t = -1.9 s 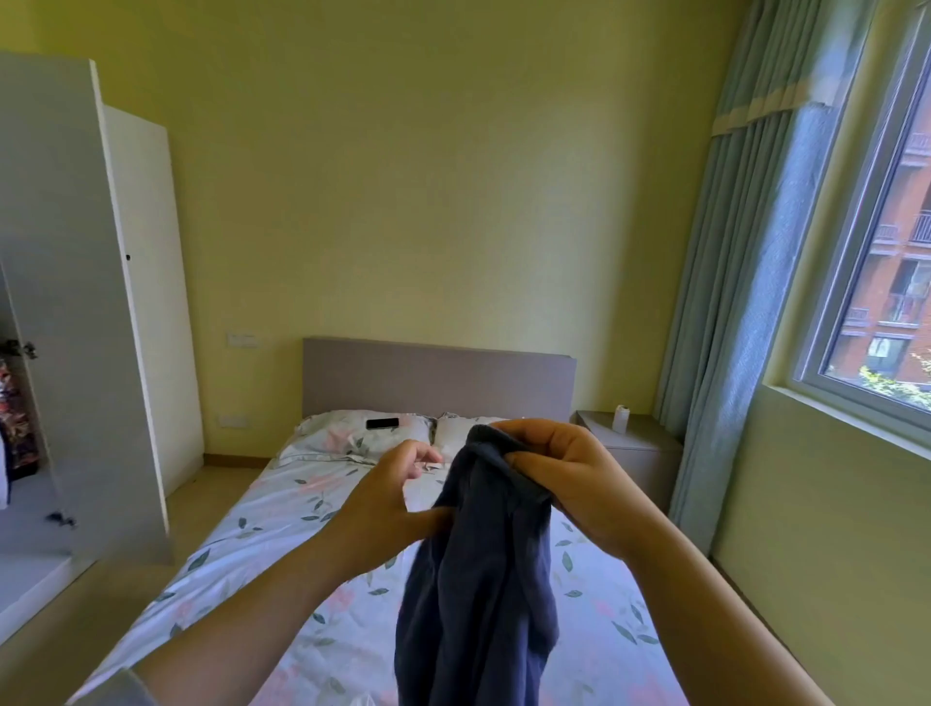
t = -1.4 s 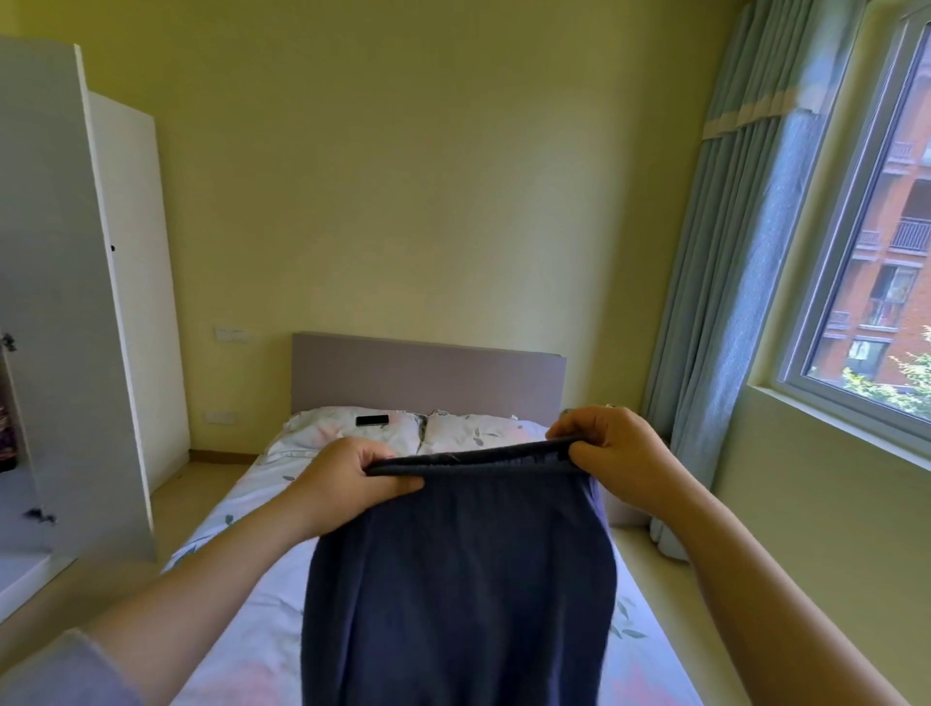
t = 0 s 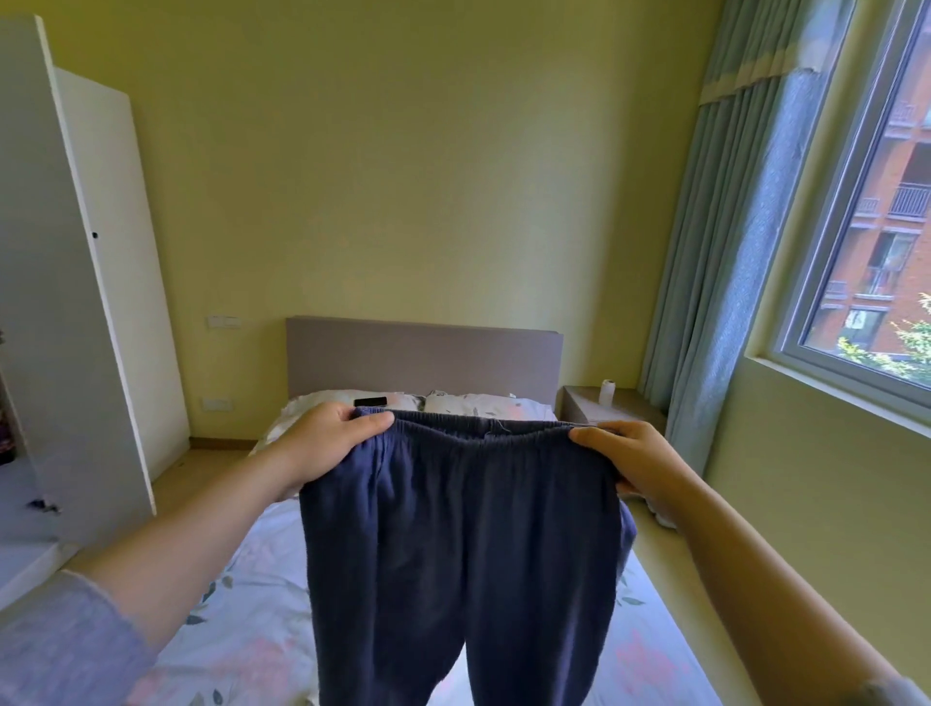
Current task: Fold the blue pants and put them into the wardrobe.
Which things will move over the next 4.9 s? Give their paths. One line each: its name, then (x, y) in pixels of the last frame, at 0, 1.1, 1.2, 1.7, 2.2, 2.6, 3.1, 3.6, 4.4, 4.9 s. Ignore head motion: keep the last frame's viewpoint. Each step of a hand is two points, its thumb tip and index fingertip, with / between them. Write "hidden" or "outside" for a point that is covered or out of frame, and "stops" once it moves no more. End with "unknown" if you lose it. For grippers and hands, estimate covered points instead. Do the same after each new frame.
blue pants: (465, 568) (472, 604) (469, 604) (448, 611) (426, 605) (401, 603) (421, 602) (443, 577) (435, 608) (440, 615)
left hand: (392, 416)/(380, 445) (482, 465)/(482, 496) (473, 465)/(486, 487) (457, 479)/(470, 485) (430, 464)/(459, 478) (408, 444)/(427, 459) (455, 486)/(446, 469) (445, 432)/(445, 419) (449, 444)/(452, 440) (456, 447)/(462, 443)
right hand: (570, 428)/(572, 444) (494, 463)/(478, 470) (494, 462)/(475, 468) (507, 473)/(503, 478) (463, 505)/(459, 499) (438, 527)/(444, 533) (478, 491)/(482, 478) (499, 459)/(485, 456) (515, 543)/(506, 545) (494, 617)/(485, 636)

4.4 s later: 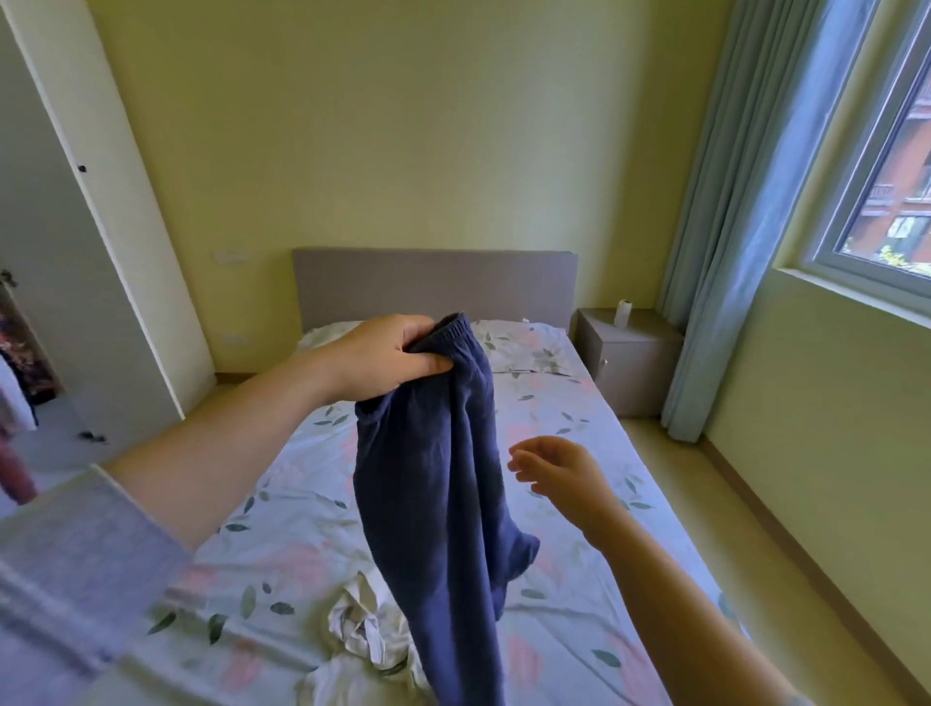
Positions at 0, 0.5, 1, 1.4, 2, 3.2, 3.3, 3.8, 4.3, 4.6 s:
blue pants: (439, 509) (442, 514) (500, 544) (655, 608) outside outside outside outside outside outside
left hand: (450, 357)/(454, 355) (457, 360)/(463, 357) (431, 420)/(437, 413) (587, 486)/(582, 488) (735, 652)/(729, 646) outside outside outside outside outside
right hand: (520, 456)/(510, 458) (500, 524)/(492, 541) (635, 524)/(625, 529) (865, 632)/(847, 634) outside outside outside outside outside outside

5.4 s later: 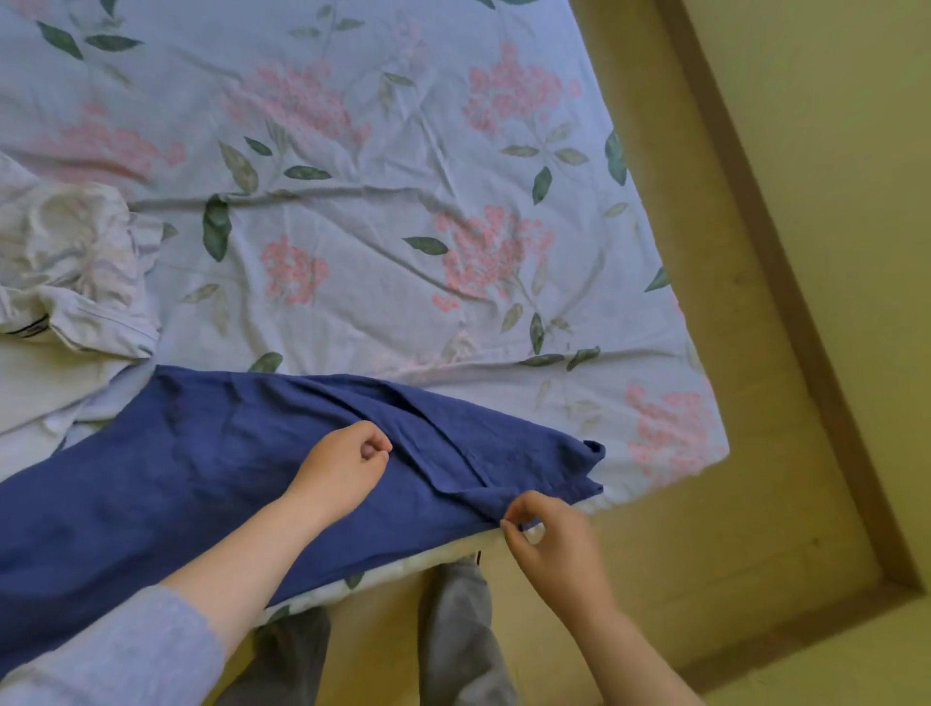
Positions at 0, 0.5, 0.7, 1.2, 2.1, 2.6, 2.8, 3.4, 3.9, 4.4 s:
blue pants: (262, 473) (259, 468) (260, 469) (285, 458) (444, 470) (442, 464) (431, 459) (334, 449) (377, 480) (404, 476)
left hand: (380, 451)/(389, 452) (406, 440)/(411, 432) (412, 439)/(418, 418) (484, 399)/(485, 400) (541, 347)/(551, 344) (550, 343)/(549, 332) (530, 383)/(537, 381) (470, 486)/(478, 485) (506, 323)/(496, 334) (536, 348)/(534, 354)
right hand: (505, 524)/(512, 531) (485, 509)/(497, 534) (492, 504)/(506, 499) (535, 418)/(537, 416) (594, 438)/(618, 461) (596, 434)/(606, 445) (611, 450)/(622, 439) (572, 490)/(571, 474) (591, 459)/(603, 496) (607, 476)/(612, 506)

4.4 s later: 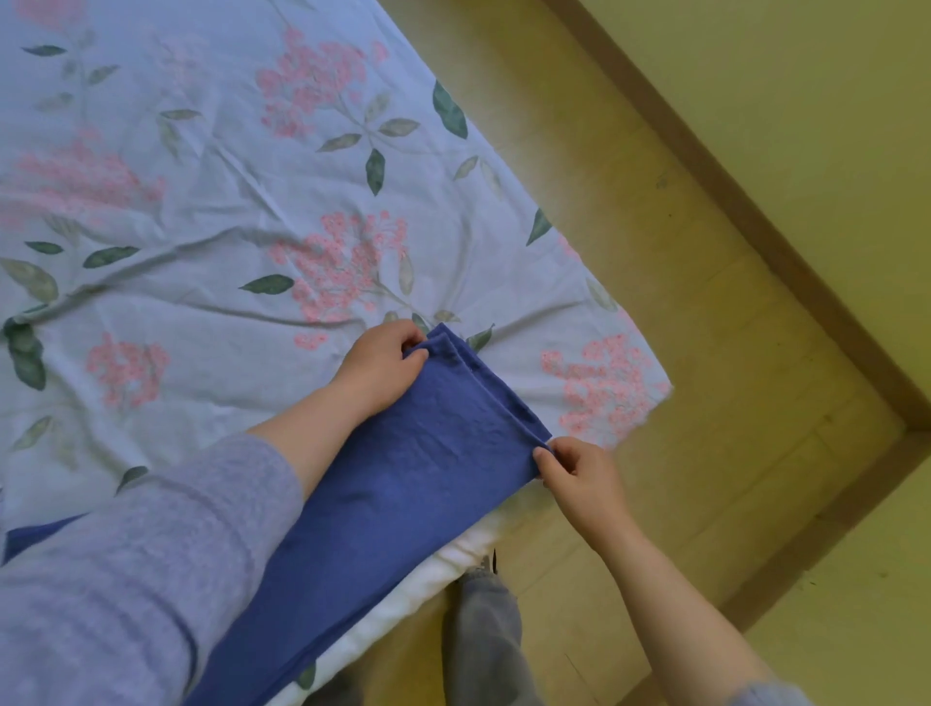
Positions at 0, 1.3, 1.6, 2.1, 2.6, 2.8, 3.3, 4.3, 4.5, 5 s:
blue pants: (320, 539) (236, 567) (236, 567) (236, 567) (228, 597) (193, 616) (160, 614) (325, 512) (326, 513) (332, 510)
left hand: (416, 348)/(418, 355) (304, 465)/(317, 460) (148, 588)/(151, 582) outside outside outside outside (263, 560)/(230, 513) (245, 563)/(236, 513) (229, 572)/(215, 550)
right hand: (539, 451)/(552, 482) (420, 484)/(416, 495) (244, 556)/(237, 571) (60, 697)/(73, 657) outside/(101, 647) outside/(91, 658) (107, 684)/(128, 632) (314, 523)/(319, 511) (300, 510)/(300, 510) (319, 518)/(313, 513)

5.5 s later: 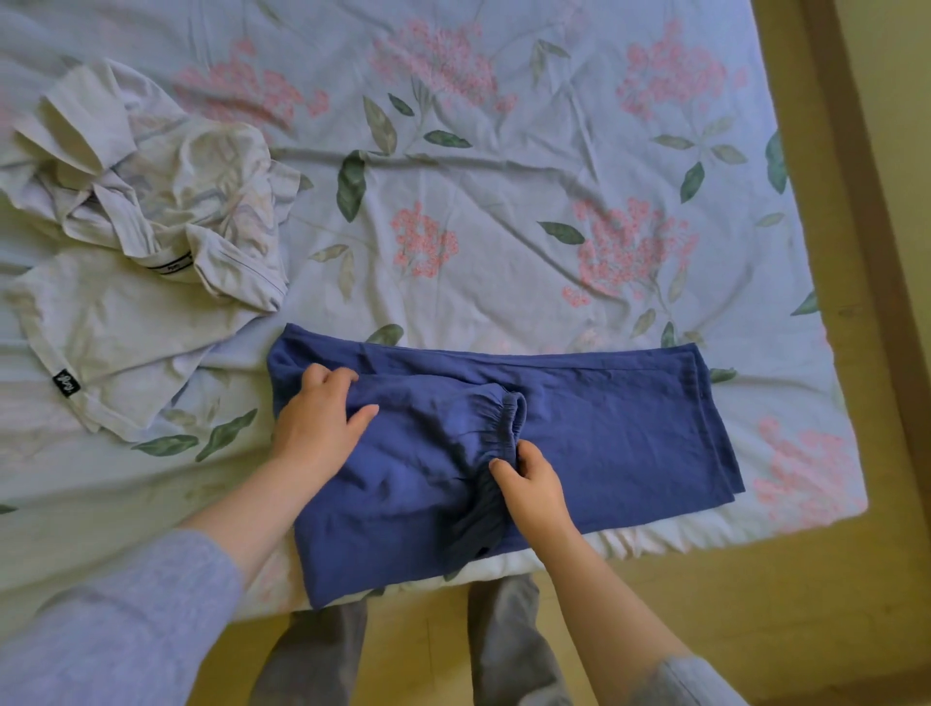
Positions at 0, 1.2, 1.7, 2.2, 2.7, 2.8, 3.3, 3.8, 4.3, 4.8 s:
blue pants: (487, 451) (478, 445) (475, 439) (468, 448) (403, 450) (400, 451) (484, 441) (488, 462) (414, 444) (408, 453)
left hand: (370, 404)/(347, 376) (326, 395)/(284, 360) (385, 535)/(367, 508) (405, 560)/(373, 537) (554, 430)/(547, 425) (592, 416)/(587, 391) (671, 373)/(673, 373) (641, 337)/(626, 335) (324, 352)/(345, 344) (277, 425)/(247, 418)
right hand: (493, 456)/(491, 456) (472, 422)/(472, 448) (477, 420)/(476, 444) (487, 447)/(492, 444) (669, 462)/(679, 452) (687, 472)/(710, 454) (715, 478)/(741, 500) (676, 495)/(705, 524) (371, 534)/(406, 551) (335, 524)/(329, 519)

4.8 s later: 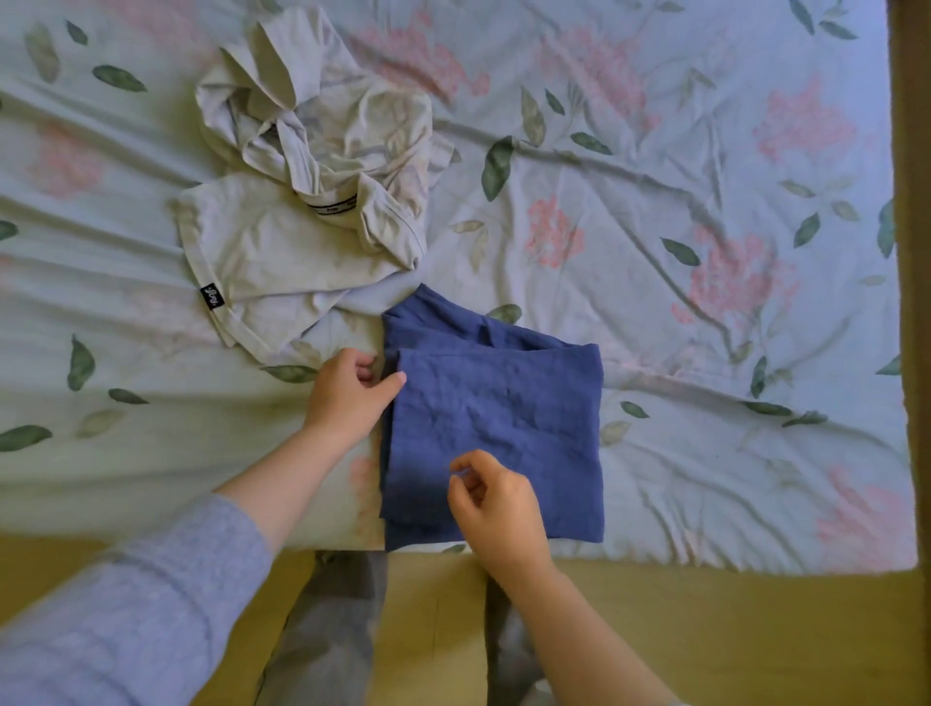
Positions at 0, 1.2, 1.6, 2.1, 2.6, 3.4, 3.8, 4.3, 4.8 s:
blue pants: (492, 429) (519, 460) hidden hidden hidden hidden hidden hidden hidden
left hand: (402, 376)/(372, 364) (402, 391)/(407, 407) unknown
right hand: (457, 475)/(450, 470) (613, 412)/(636, 433) unknown

